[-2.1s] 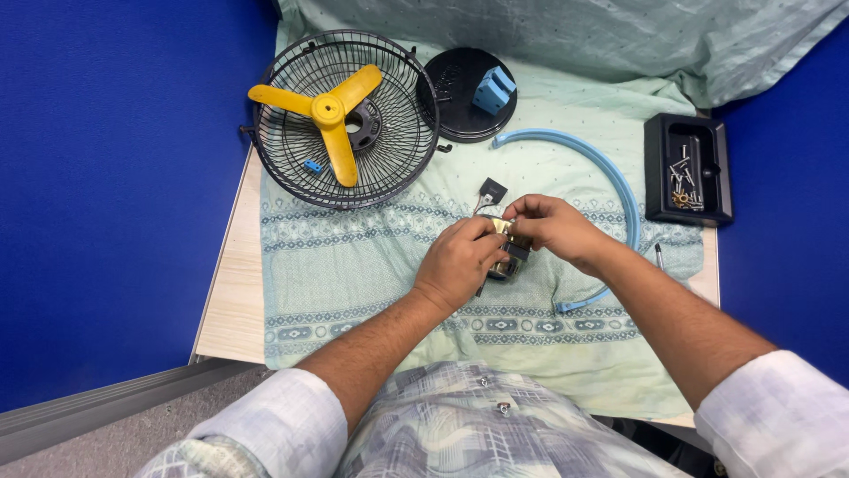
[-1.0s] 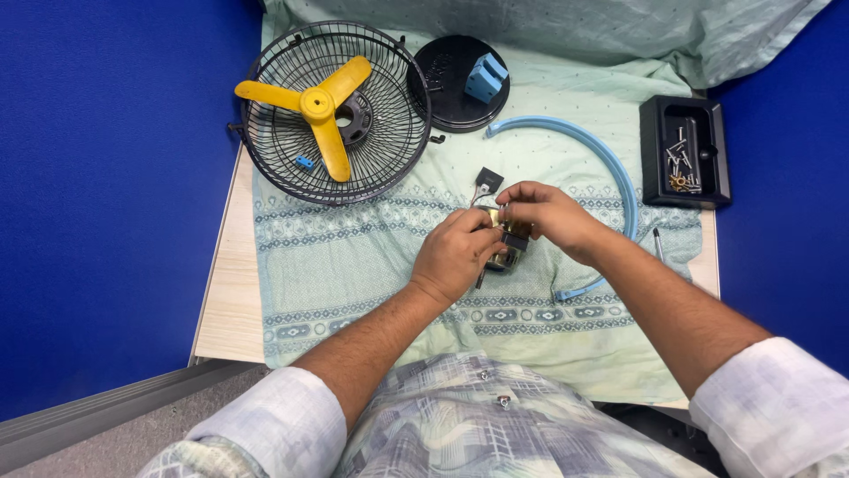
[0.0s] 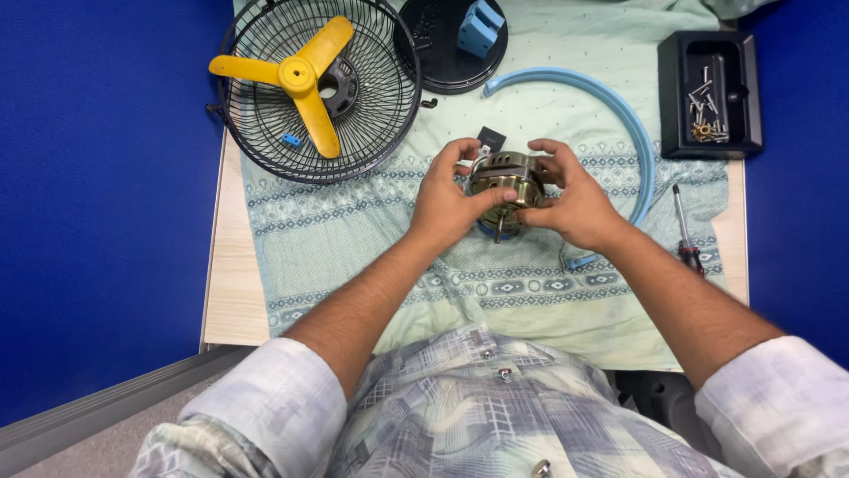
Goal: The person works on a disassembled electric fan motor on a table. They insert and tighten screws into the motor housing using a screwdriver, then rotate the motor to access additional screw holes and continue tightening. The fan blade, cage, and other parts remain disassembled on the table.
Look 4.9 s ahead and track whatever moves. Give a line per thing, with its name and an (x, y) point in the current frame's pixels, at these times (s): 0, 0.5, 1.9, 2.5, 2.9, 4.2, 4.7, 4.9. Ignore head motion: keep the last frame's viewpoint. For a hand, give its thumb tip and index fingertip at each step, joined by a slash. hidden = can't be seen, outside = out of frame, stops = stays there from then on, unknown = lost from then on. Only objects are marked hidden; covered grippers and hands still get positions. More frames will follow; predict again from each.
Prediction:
metal fan motor: (505, 186) (521, 164) (498, 171) (501, 164) (493, 159) (491, 168) (486, 161) (485, 158)
left hand: (513, 197)/(479, 149) (500, 195)/(481, 126) (486, 174)/(480, 147) (489, 174)/(479, 152) (484, 164)/(471, 144) (477, 173)/(469, 147) (476, 174)/(469, 156) (475, 173)/(468, 158)
right hand: (516, 220)/(530, 145) (542, 190)/(545, 131) (510, 201)/(511, 135) (736, 94)/(738, 85) (727, 119)/(731, 113) (517, 191)/(518, 181) (497, 188)/(495, 179) (492, 189)/(492, 182)

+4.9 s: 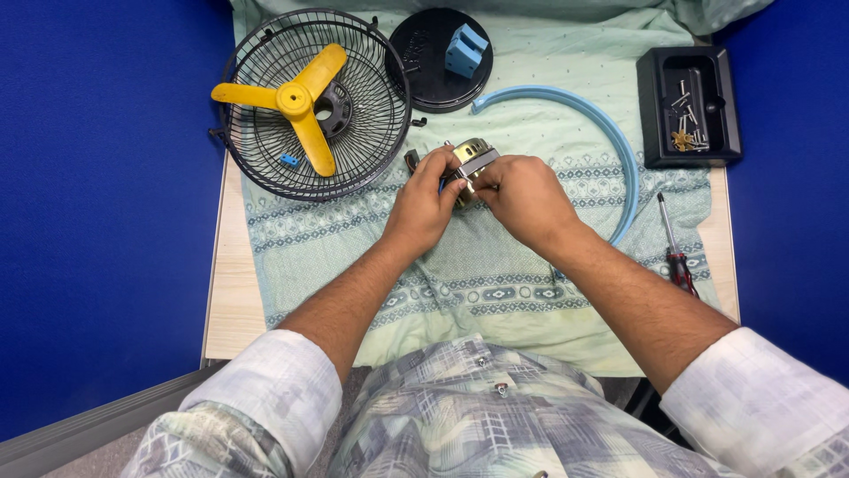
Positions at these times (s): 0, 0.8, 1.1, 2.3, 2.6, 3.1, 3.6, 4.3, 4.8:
metal fan motor: (471, 166) (471, 164) (471, 163) (483, 175) (489, 177) (487, 175) stops
left hand: (461, 180)/(454, 166) (461, 178)/(451, 163) (464, 181)/(455, 165) (468, 192)/(455, 174) (471, 195)/(459, 176) (470, 193)/(459, 176) stops
right hand: (477, 195)/(478, 188) (481, 196)/(481, 187) (476, 193)/(475, 190) (702, 113)/(710, 110) (751, 149)/(735, 137) (724, 138)/(725, 132) (711, 142)/(720, 139) (707, 146)/(713, 138) (649, 113)/(658, 102)

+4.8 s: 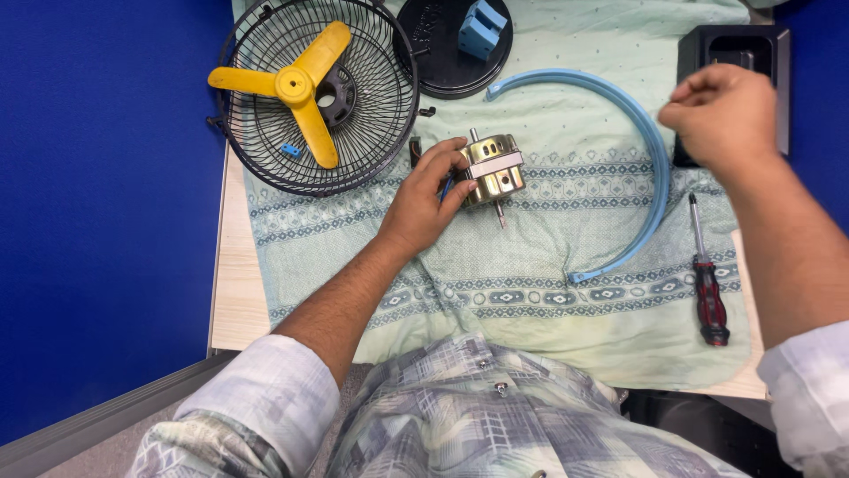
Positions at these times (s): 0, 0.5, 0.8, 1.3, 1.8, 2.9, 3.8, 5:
metal fan motor: (491, 170) (477, 175) (479, 177) (473, 181) (482, 180) (475, 184) (484, 184) (486, 185)
left hand: (474, 187)/(466, 169) (460, 182)/(456, 163) (458, 183)/(455, 165) (456, 181)/(455, 164) (459, 184)/(459, 166) (458, 185)/(459, 167) (463, 185)/(464, 171) (465, 186)/(459, 150)
right hand: (662, 111)/(671, 100) (472, 147)/(468, 142) (470, 152)/(462, 148) (466, 149)/(463, 145) (466, 156)/(466, 155) (473, 160)/(462, 152) (466, 151)/(477, 149) (466, 141)/(485, 153)

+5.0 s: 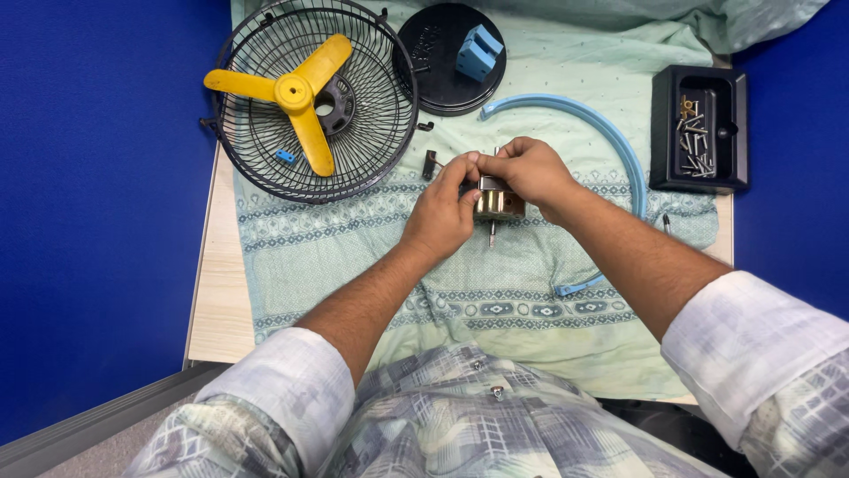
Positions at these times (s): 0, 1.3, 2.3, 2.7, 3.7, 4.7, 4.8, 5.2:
metal fan motor: (497, 195) (496, 209) (498, 217) (499, 217) (496, 213) (494, 212) (495, 213) (490, 208)
left hand: (478, 194)/(475, 160) (482, 213)/(461, 187) (484, 217)/(463, 195) (487, 218)/(465, 194) (490, 219)/(467, 191) (488, 222)/(469, 195) (488, 222)/(469, 192) (486, 221)/(476, 173)
right hand: (480, 152)/(495, 165) (477, 176)/(492, 183) (483, 189)/(489, 186) (483, 188)/(490, 188) (472, 197)/(494, 190) (472, 200)/(496, 191) (474, 201)/(491, 191) (471, 195)/(489, 178)

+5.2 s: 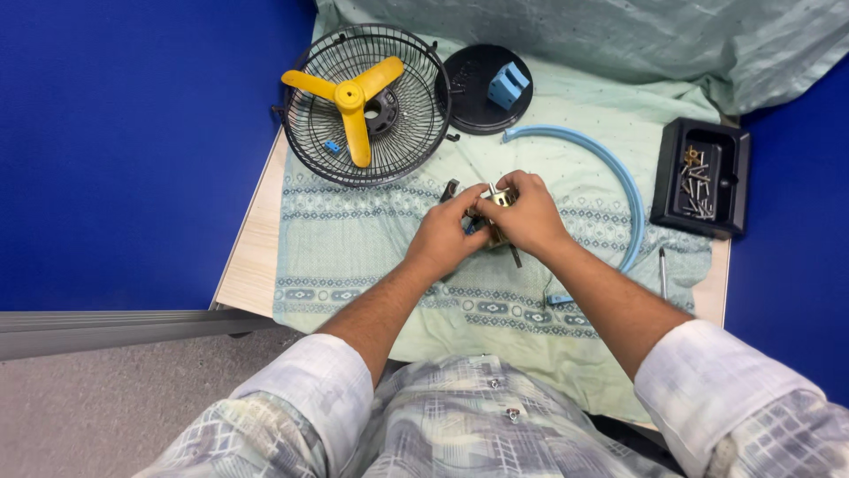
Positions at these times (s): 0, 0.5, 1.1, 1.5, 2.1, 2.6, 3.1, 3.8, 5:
metal fan motor: (497, 219) (497, 217) (496, 224) (496, 214) (484, 212) (483, 210) (479, 209) stops
red and black screwdriver: (662, 274) (662, 309) (679, 270) (604, 265) (544, 259) (547, 256) (546, 257) (545, 254) (538, 250)
left hand: (491, 232)/(487, 182) (481, 233)/(470, 199) (505, 269)/(489, 187) (502, 222)/(473, 177) (484, 238)/(484, 185) (484, 230)/(477, 182) (482, 230)/(471, 180) stops
right hand: (481, 204)/(502, 189) (632, 297)/(657, 297) (667, 277)/(669, 271) (591, 281)/(590, 255) (538, 274)/(535, 253) (543, 277)/(544, 251) (542, 271)/(542, 247) (539, 270)/(543, 238) (540, 267)/(555, 263)

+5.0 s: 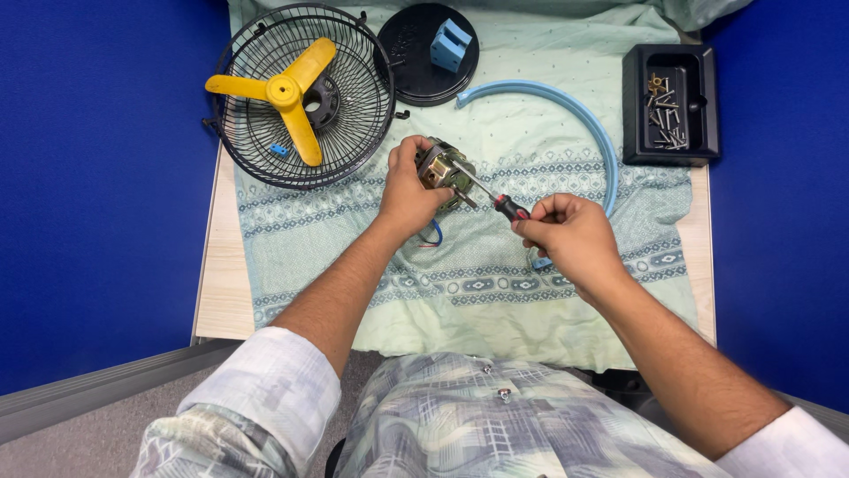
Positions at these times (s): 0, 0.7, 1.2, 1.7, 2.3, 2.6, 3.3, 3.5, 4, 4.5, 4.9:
metal fan motor: (443, 173) (443, 171) (432, 149) stops
red and black screwdriver: (505, 206) (505, 201) (498, 185) (499, 197) (501, 196) (498, 193) (491, 197) stops
left hand: (449, 196)/(429, 145) (448, 195)/(428, 145) (439, 174)/(418, 125) (438, 178)/(422, 125) (437, 180)/(425, 125) (437, 181)/(423, 127) (435, 179)/(416, 129) stops
right hand: (514, 224)/(529, 217) (537, 205)/(530, 222) (524, 209)/(527, 203) (527, 218)/(532, 217) (542, 209)/(529, 227) (514, 223)/(527, 217) (525, 212)/(514, 230) (504, 230)/(521, 214) (510, 221)/(524, 216) (505, 226)/(526, 214) (517, 210)/(520, 222)

